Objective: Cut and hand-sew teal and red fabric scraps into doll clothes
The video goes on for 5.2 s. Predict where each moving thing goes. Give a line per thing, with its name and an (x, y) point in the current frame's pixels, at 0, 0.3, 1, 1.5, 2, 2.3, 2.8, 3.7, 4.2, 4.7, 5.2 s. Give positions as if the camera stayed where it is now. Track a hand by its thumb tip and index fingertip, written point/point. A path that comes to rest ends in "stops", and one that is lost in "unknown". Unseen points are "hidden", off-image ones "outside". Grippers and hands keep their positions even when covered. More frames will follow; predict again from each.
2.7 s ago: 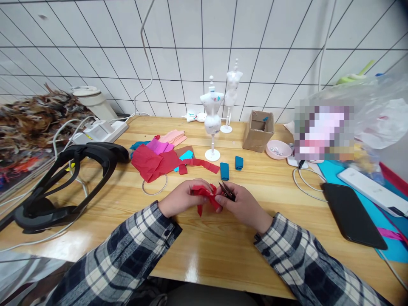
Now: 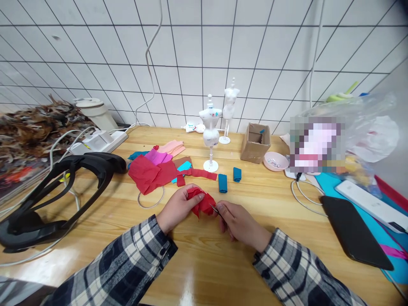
left hand: (207, 195)/(203, 196) (208, 196)/(204, 197) (209, 207)/(206, 196) (210, 207)/(207, 197) (210, 208)/(208, 197) (210, 207)/(208, 196) (210, 207)/(208, 195) (210, 207)/(208, 195) (208, 204)/(206, 193) (208, 203)/(206, 192) (210, 207)/(208, 194)

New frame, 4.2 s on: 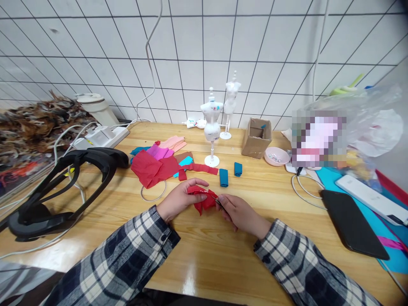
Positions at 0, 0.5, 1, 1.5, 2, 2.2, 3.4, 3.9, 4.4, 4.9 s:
red fabric piece: (202, 194) (203, 194) (203, 195) (203, 197) (203, 198) (203, 198) (200, 195) (201, 200) (201, 200) (201, 204)
small black thread snips: (220, 204) (219, 204) (219, 205) (217, 203) (216, 204) (216, 204) (217, 205) (215, 207) (215, 207) (214, 210)
left hand: (210, 197)/(207, 186) (209, 196)/(208, 186) (211, 200)/(209, 188) (212, 203)/(211, 189) (211, 205)/(211, 189) (210, 205)/(212, 189) (207, 199)/(212, 188) (206, 208)/(213, 185) (207, 210)/(213, 184) (208, 214)/(214, 184)
right hand: (217, 195)/(218, 210) (217, 196)/(220, 211) (216, 197)/(218, 212) (215, 198)/(219, 211) (214, 199)/(217, 212) (214, 199)/(217, 213) (215, 197)/(218, 213) (213, 200)/(221, 216) (214, 200)/(219, 217) (212, 205)/(217, 219)

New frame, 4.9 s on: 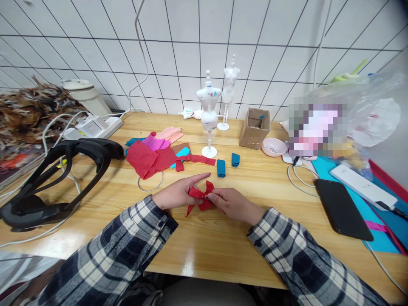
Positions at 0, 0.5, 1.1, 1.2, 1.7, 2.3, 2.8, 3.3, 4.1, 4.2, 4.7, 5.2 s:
red fabric piece: (197, 194) (197, 195) (197, 197) (197, 197) (198, 181) (193, 193) (206, 178) (210, 178) (218, 170) (219, 168) (200, 161) (202, 172)
small black thread snips: (210, 199) (210, 200) (209, 201) (209, 201) (225, 184) (233, 181) (231, 181) (229, 178) (233, 175) (233, 175) (227, 185) (219, 198)
left hand: (204, 202)/(210, 174) (206, 205)/(211, 175) (204, 209)/(213, 178) (204, 209)/(213, 178) (207, 182)/(208, 175) (206, 180)/(203, 186) (205, 182)/(204, 179) (202, 175)/(201, 173) (210, 186)/(210, 181) (213, 187)/(215, 183) (194, 169)/(193, 166) (201, 175)/(199, 174)
right hand: (208, 195)/(213, 207) (207, 195)/(215, 209) (207, 198)/(215, 211) (207, 197)/(215, 211) (213, 193)/(214, 191) (218, 183)/(219, 177) (219, 182)/(222, 184) (217, 182)/(220, 184) (220, 176)/(220, 173) (221, 175)/(220, 173) (227, 172)/(218, 184) (215, 181)/(209, 198)

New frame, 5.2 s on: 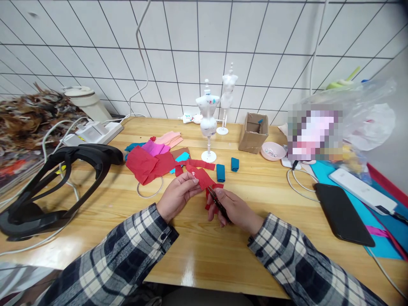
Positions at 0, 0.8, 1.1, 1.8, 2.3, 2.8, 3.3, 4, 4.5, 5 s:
small black thread snips: (219, 204) (217, 204) (217, 204) (216, 202) (216, 202) (216, 204) (216, 203) (215, 202) (215, 202) (212, 196)
left hand: (201, 181)/(199, 180) (205, 184)/(203, 184) (203, 183)/(206, 180) (205, 187)/(203, 181) (209, 192)/(207, 180) (208, 189)/(206, 179) (206, 188)/(204, 177) (210, 191)/(207, 180) (208, 188)/(206, 181) (206, 186)/(205, 182)

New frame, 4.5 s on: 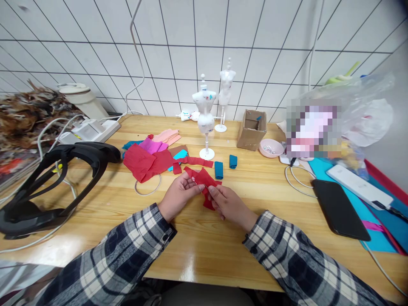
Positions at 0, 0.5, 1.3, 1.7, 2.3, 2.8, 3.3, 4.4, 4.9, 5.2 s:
small black thread snips: (212, 199) (210, 193) (211, 194) (209, 191) (209, 193) (209, 191) (209, 193) (210, 196) stops

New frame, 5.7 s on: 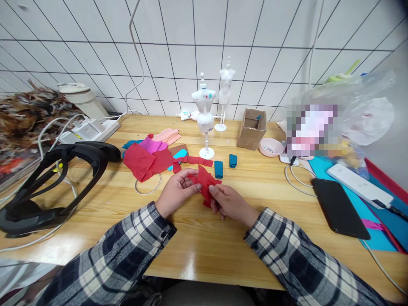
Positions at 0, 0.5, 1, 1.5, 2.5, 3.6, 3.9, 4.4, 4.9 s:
small black thread snips: (212, 196) (213, 197) (218, 203) hidden hidden hidden hidden hidden hidden
left hand: (204, 186)/(200, 175) (207, 188)/(203, 177) (200, 180)/(198, 171) (199, 178)/(196, 169) (201, 180)/(199, 172) (207, 192)/(209, 170) stops
right hand: (208, 186)/(211, 200) (208, 186)/(213, 199) (208, 186)/(213, 202) (208, 185)/(209, 192) (211, 182)/(214, 190) (209, 186)/(212, 192) (209, 185)/(210, 191) stops

